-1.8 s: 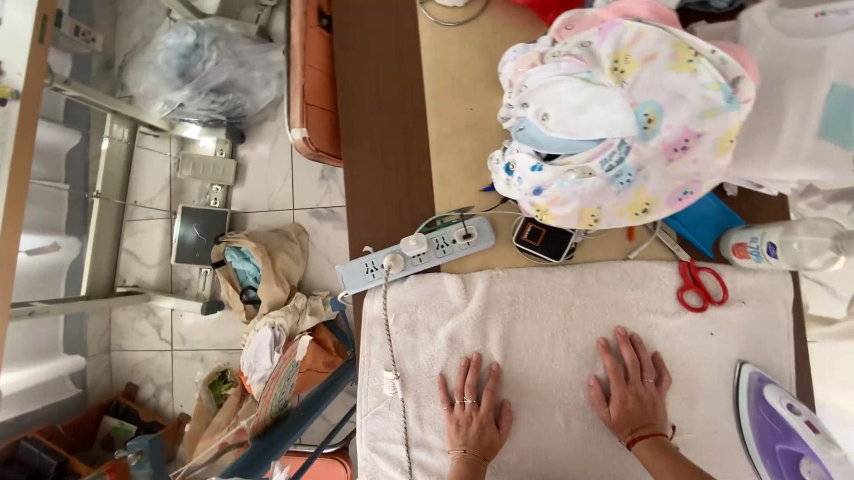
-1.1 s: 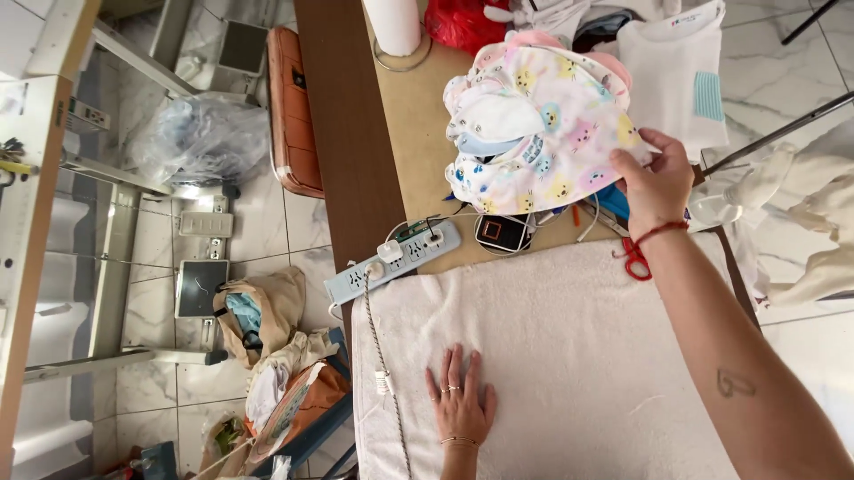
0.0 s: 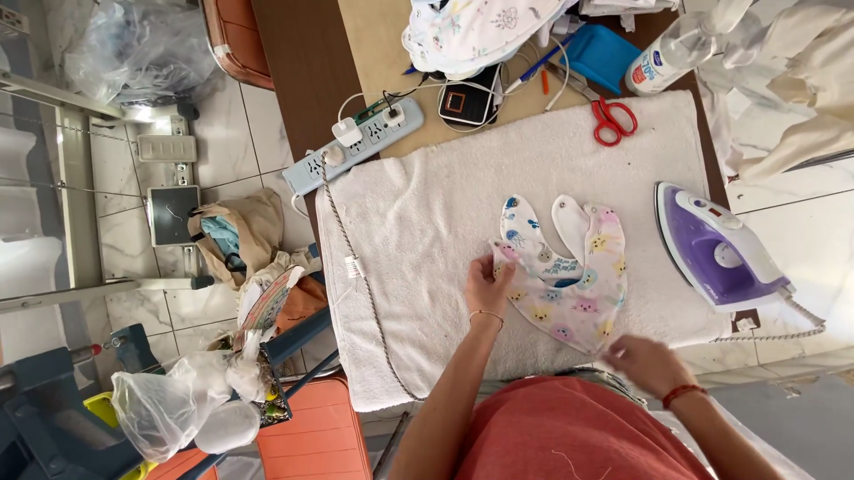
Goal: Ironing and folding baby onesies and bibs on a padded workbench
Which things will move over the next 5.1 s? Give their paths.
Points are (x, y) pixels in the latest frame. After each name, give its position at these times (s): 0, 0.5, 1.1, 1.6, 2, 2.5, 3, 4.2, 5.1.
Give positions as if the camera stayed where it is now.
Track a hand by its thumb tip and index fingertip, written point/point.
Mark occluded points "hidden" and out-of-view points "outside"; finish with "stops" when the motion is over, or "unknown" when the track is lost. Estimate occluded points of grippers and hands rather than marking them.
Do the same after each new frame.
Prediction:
pastel animal-print bib: (571, 307) (568, 305) (567, 308) (555, 313) (509, 308) (497, 312) (489, 296) (488, 283) (490, 287)
purple and white iron: (721, 251) (721, 251) (721, 251) (721, 251) (715, 237) (659, 281) (464, 329) (451, 324) (453, 321)
left hand: (513, 262)/(497, 260) (507, 241)/(504, 237) (527, 260)/(531, 249) (507, 276)/(507, 269) (426, 312)/(417, 319) (418, 313)/(428, 286) (386, 292)/(390, 275) (396, 263)/(387, 255) (398, 261)/(391, 251)
right hand: (604, 346)/(607, 346) (583, 213)/(594, 202) (530, 256)/(534, 244) (529, 264)/(533, 259) (715, 248)/(729, 226) (656, 306)/(664, 253) (449, 348)/(432, 319) (426, 340)/(419, 305) (433, 334)/(422, 300)

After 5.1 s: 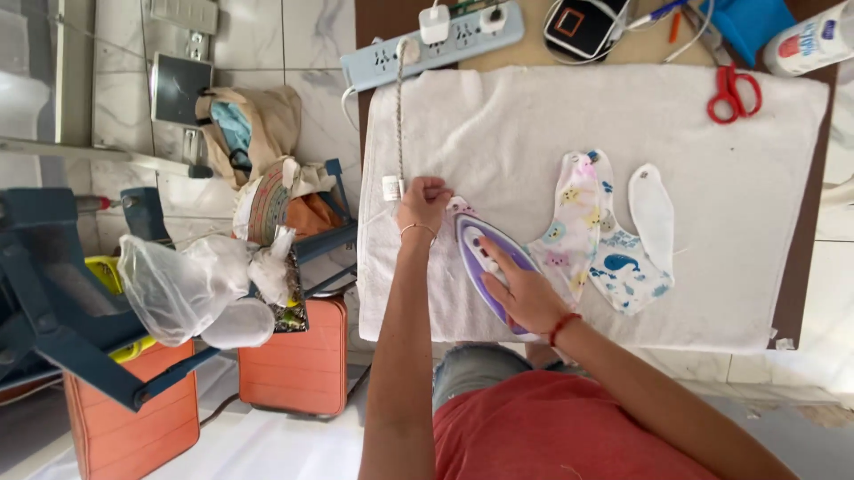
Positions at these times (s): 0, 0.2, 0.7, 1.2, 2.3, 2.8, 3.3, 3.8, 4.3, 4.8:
pastel animal-print bib: (563, 247) (568, 244) (545, 261) (535, 264) (494, 287) (475, 284) (463, 284) (471, 286) (485, 286) (485, 270)
purple and white iron: (499, 273) (513, 285) (760, 319) (688, 304) (580, 297) (524, 315) (515, 284) (521, 294) (541, 318) (499, 305)
left hand: (448, 196)/(442, 183) (448, 197)/(442, 185) (456, 222)/(440, 211) (479, 262)/(454, 257) (439, 245)/(424, 235) (431, 234)/(426, 233) (424, 231)/(427, 235) stops
right hand: (486, 280)/(479, 242) (499, 293)/(484, 254) (752, 321)/(772, 280) (688, 305)/(689, 263) (575, 295)/(585, 254) (533, 313)/(548, 280) (537, 280)/(554, 255) (536, 287)/(551, 259) (543, 341)/(524, 308) (502, 336)/(478, 308)

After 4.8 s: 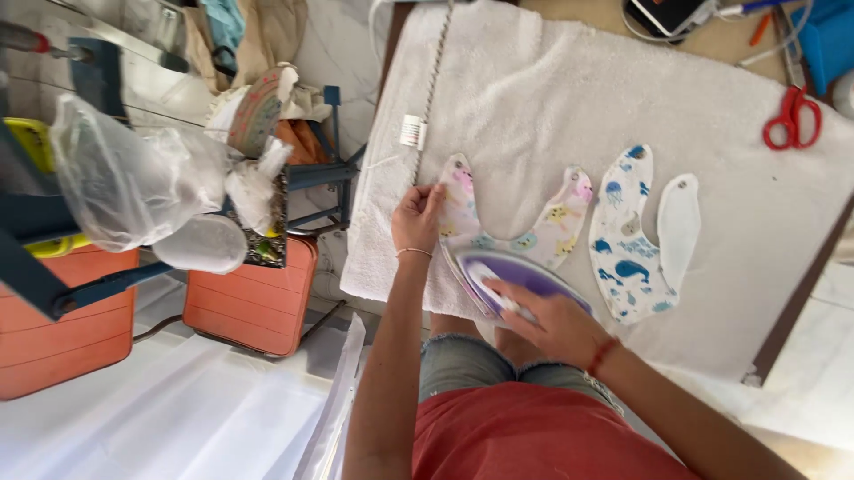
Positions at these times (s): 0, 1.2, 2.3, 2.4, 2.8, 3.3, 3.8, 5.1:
white and blue whale-print bib: (631, 264) (631, 264) (648, 257) (649, 259) (688, 281) stops
purple and white iron: (515, 287) (530, 305) (630, 325) (629, 311) (601, 237) (659, 351) (730, 299) (744, 294)
left hand: (439, 185)/(439, 189) (416, 177)/(418, 166) (618, 186)/(601, 170) (618, 182)/(605, 171) (630, 144)/(630, 128) (548, 271)/(562, 248) (559, 301)/(578, 261) (489, 256)/(494, 242)
right hand: (507, 320)/(485, 285) (534, 334)/(510, 295) (693, 347)/(695, 312) (690, 333)/(689, 299) (672, 238)/(672, 204) (739, 372)/(741, 340) outside (769, 277)/(840, 249)

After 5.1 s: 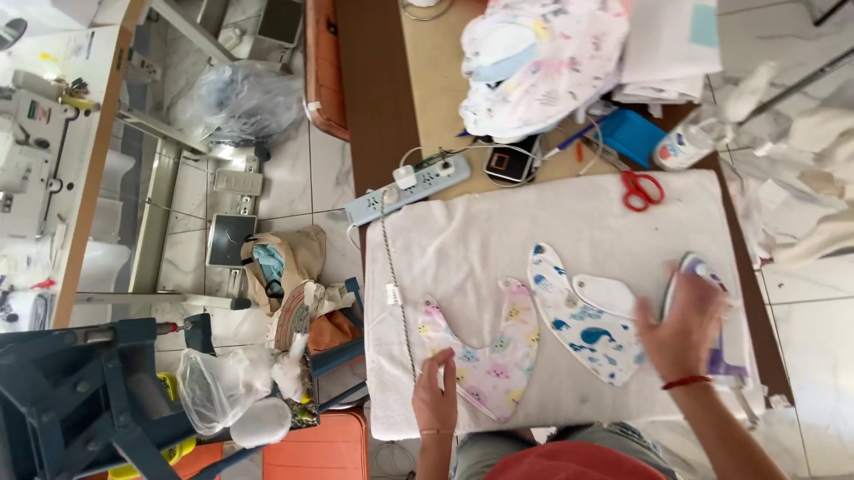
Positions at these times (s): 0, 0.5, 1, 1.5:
white iron plug with braided cord: (390, 195) (390, 195) (384, 194) (361, 172)
left hand: (449, 362)/(452, 351) (378, 220)/(362, 190) (382, 213)/(369, 187) (382, 207)/(375, 191)
right hand: (635, 302)/(655, 267) (394, 214)/(370, 184) (374, 193)/(380, 195) (357, 175)/(354, 176)

